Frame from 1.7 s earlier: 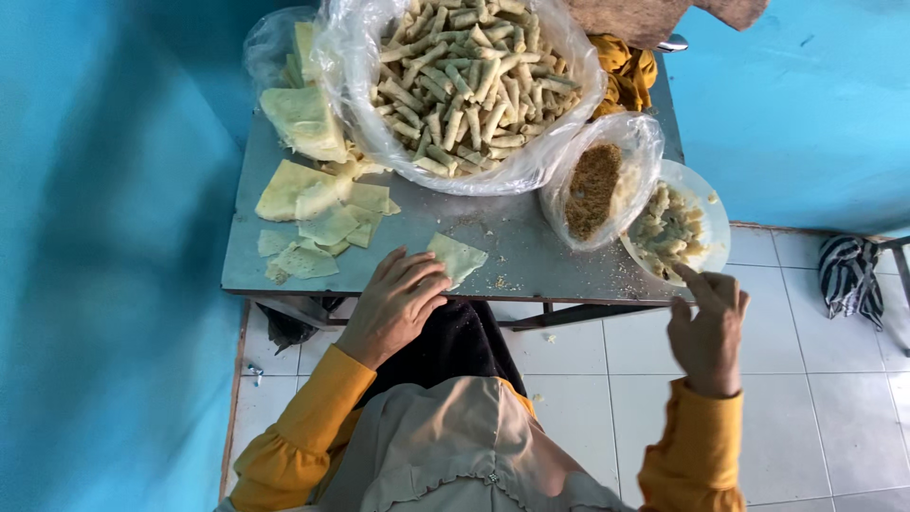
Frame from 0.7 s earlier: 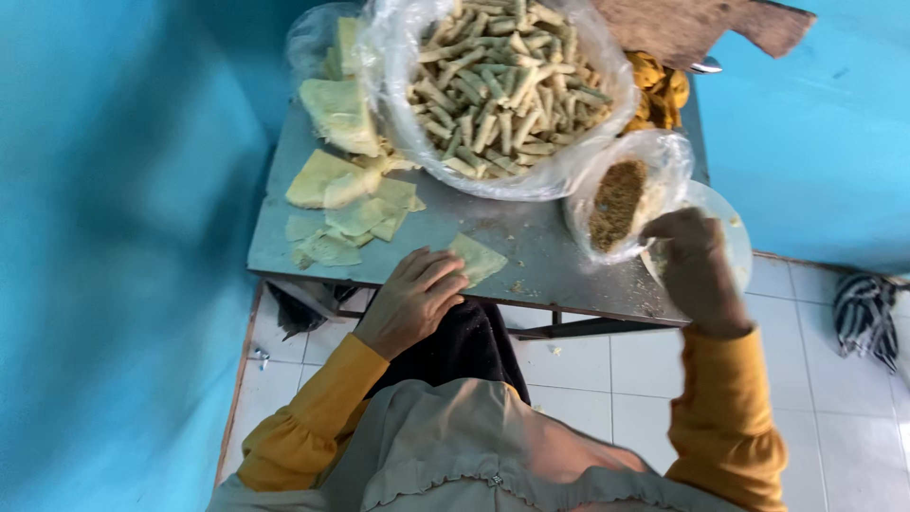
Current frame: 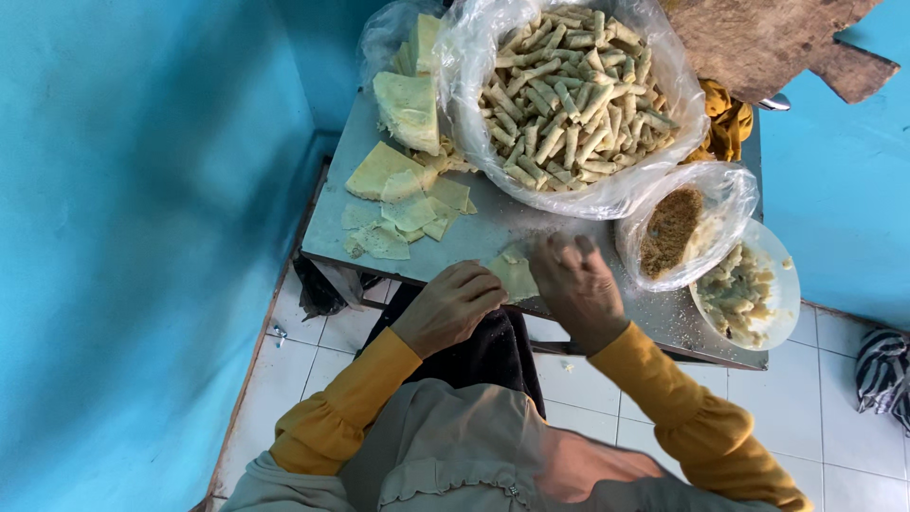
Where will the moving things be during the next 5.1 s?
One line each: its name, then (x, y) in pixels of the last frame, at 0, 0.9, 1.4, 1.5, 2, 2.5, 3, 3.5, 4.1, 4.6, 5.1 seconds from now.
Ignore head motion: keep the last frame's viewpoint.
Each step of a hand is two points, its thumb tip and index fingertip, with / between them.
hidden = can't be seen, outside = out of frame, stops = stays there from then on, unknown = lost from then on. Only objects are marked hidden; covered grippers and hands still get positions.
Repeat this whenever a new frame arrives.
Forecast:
left hand: (496, 309)/(501, 297) (495, 279)/(491, 275) (495, 279)/(489, 261) (495, 283)/(489, 261) (489, 283)/(483, 272) (495, 283)/(491, 277) (494, 303)/(506, 287) (491, 299)/(506, 286) (502, 292)/(507, 275) (508, 271)/(502, 267) (502, 271)/(507, 263)
right hand: (542, 273)/(527, 239) (701, 239)/(693, 213) (672, 247)/(677, 217) (674, 250)/(680, 220) (520, 274)/(553, 228) (554, 292)/(568, 249) (551, 287)/(556, 238) (506, 308)/(510, 259) (530, 271)/(546, 236) (520, 275)/(527, 226) (528, 273)/(530, 229)

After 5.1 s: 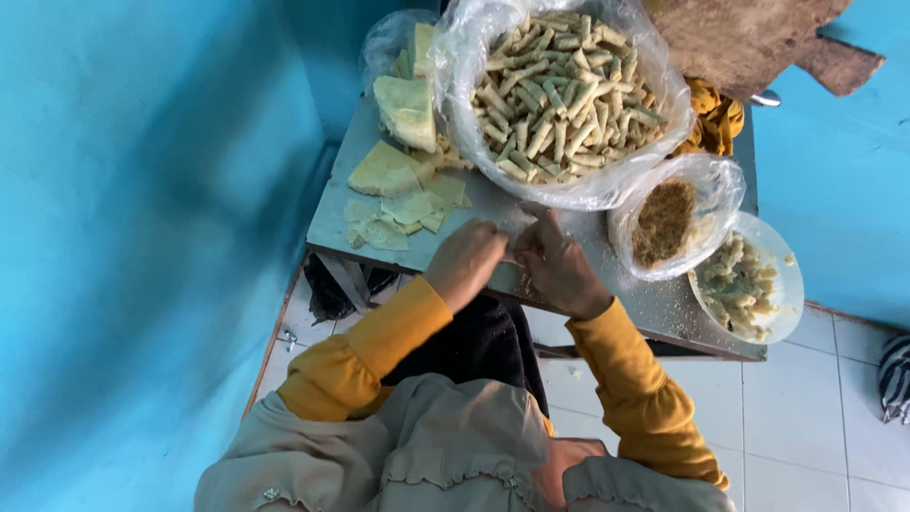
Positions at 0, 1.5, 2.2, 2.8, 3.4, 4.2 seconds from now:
thin triangular pastry wrapper: hidden hidden hidden (494, 276) (587, 288) (537, 299)
left hand: (495, 253)/(500, 245) (379, 202)/(382, 179) (409, 197)/(404, 198) (495, 243)/(489, 250) (527, 285)/(544, 276) (519, 291)/(525, 281)
right hand: (518, 251)/(518, 209) (506, 210)/(496, 185) (591, 227)/(604, 194) (499, 261)/(523, 205) (606, 260)/(642, 224) (561, 298)/(569, 248)

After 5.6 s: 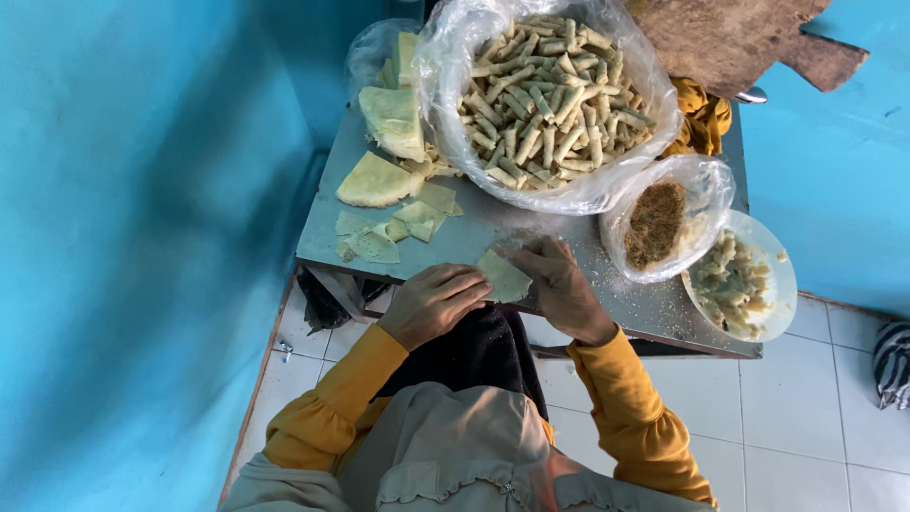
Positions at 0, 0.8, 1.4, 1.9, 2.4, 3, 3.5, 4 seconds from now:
thin triangular pastry wrapper: (503, 276) (500, 272) (493, 272) (502, 277) (502, 272) (483, 276) stops
left hand: (484, 306)/(487, 288) (480, 301)/(483, 286) (476, 297)/(474, 287) (479, 294)/(473, 287) (475, 293)/(470, 285) (471, 290)/(462, 278) (472, 290)/(464, 286) (477, 303)/(473, 281)
right hand: (533, 275)/(499, 248) (528, 282)/(493, 266) (523, 304)/(491, 272) (669, 219)/(666, 197) (626, 210)/(646, 188) (488, 274)/(493, 255) (524, 273)/(520, 252) (515, 277)/(509, 246)

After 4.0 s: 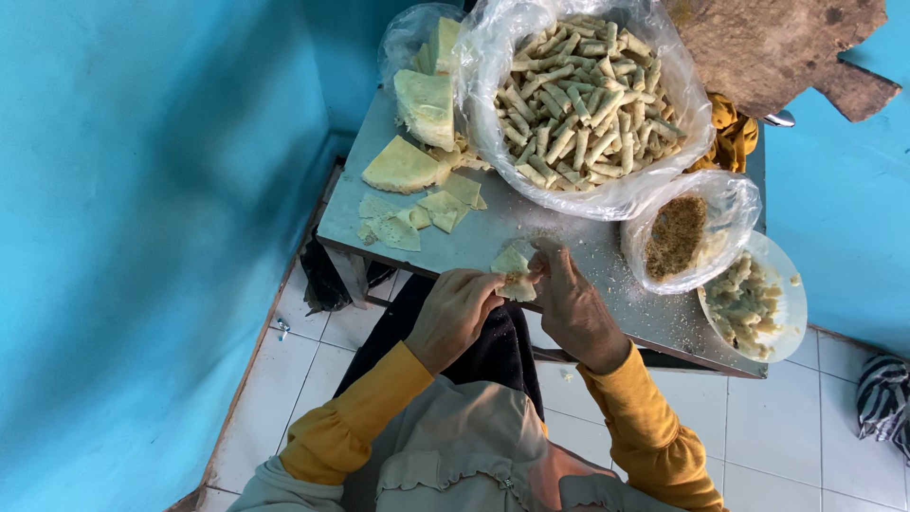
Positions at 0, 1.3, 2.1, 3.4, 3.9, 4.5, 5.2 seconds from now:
torn pastry wrapper piece: hidden (396, 232) (396, 232) (399, 238) (451, 253) (449, 213) (464, 242)
left hand: (501, 300)/(500, 278) (512, 287)/(514, 271) (509, 272)/(506, 266) (423, 253)/(407, 226) (458, 227)/(449, 229) (432, 195)/(442, 189) (397, 174)/(372, 157)
right hand: (540, 278)/(538, 247) (532, 285)/(532, 253) (535, 268)/(537, 242) (586, 163)/(577, 115) (469, 254)/(491, 194) (532, 243)/(543, 202) (548, 264)/(550, 235)

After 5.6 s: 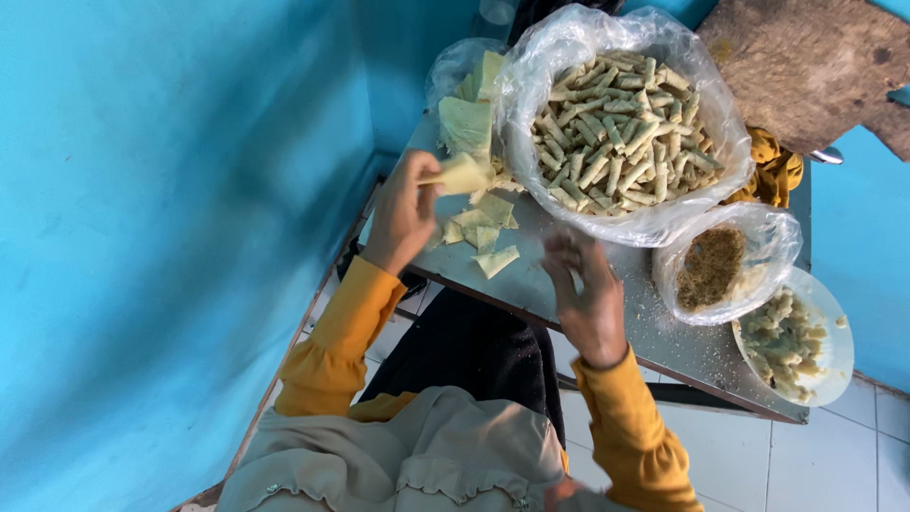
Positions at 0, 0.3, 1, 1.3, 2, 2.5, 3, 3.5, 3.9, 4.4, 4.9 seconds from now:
wedge-shaped stack of pastry wrappers: (458, 175) (492, 236) (521, 284) (505, 300) (654, 315) (599, 285) (551, 299) (559, 312) (558, 327) (509, 272) (465, 227)
thin triangular pastry wrapper: hidden hidden hidden hidden hidden hidden hidden hidden hidden (662, 317) (589, 307)
left hand: (438, 184)/(433, 168) (452, 228)/(461, 190) (505, 253)/(535, 209) (489, 251)/(534, 222) (514, 284)/(522, 258) (494, 267)/(506, 226) (536, 300)/(548, 287) (560, 333)/(546, 277) (562, 338)/(551, 292) (507, 274)/(494, 241) (546, 335)/(552, 311)
right hand: (547, 262)/(564, 221) (507, 259)/(526, 201) (547, 298)/(561, 267) (547, 302)/(575, 272) (686, 316)/(716, 271) (626, 290)/(653, 248) (579, 309)/(610, 276) (585, 332)/(611, 297) (592, 336)/(613, 303) (674, 314)/(718, 290) (691, 375)/(736, 342)

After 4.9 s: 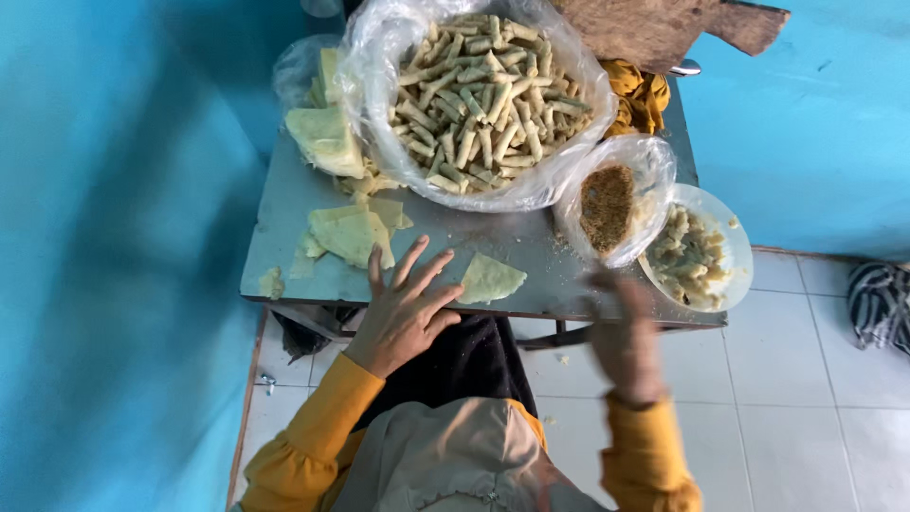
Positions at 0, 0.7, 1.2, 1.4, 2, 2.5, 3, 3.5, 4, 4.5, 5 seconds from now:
thin triangular pastry wrapper: (489, 279) (494, 278) (473, 284) (467, 286) (468, 288) (474, 289) (476, 291) (470, 289) (462, 287) (459, 283) (465, 289)
left hand: (457, 320)/(455, 294) (464, 318)/(467, 298) (447, 310)/(449, 299) (442, 312)/(445, 299) (444, 311)/(442, 301) (444, 309)/(445, 300) (451, 315)/(448, 302) (445, 311)/(441, 301) (442, 308)/(436, 300) (444, 311)/(440, 302) (440, 317)/(446, 303)
right hand: (592, 316)/(619, 273) (663, 301)/(667, 276) (501, 300)/(466, 265) (497, 287)/(468, 253) (517, 285)/(490, 262) (685, 345)/(688, 299) (666, 302)/(653, 284) (594, 210)/(598, 190) (589, 200)/(597, 175) (477, 304)/(457, 289) (502, 287)/(492, 259)

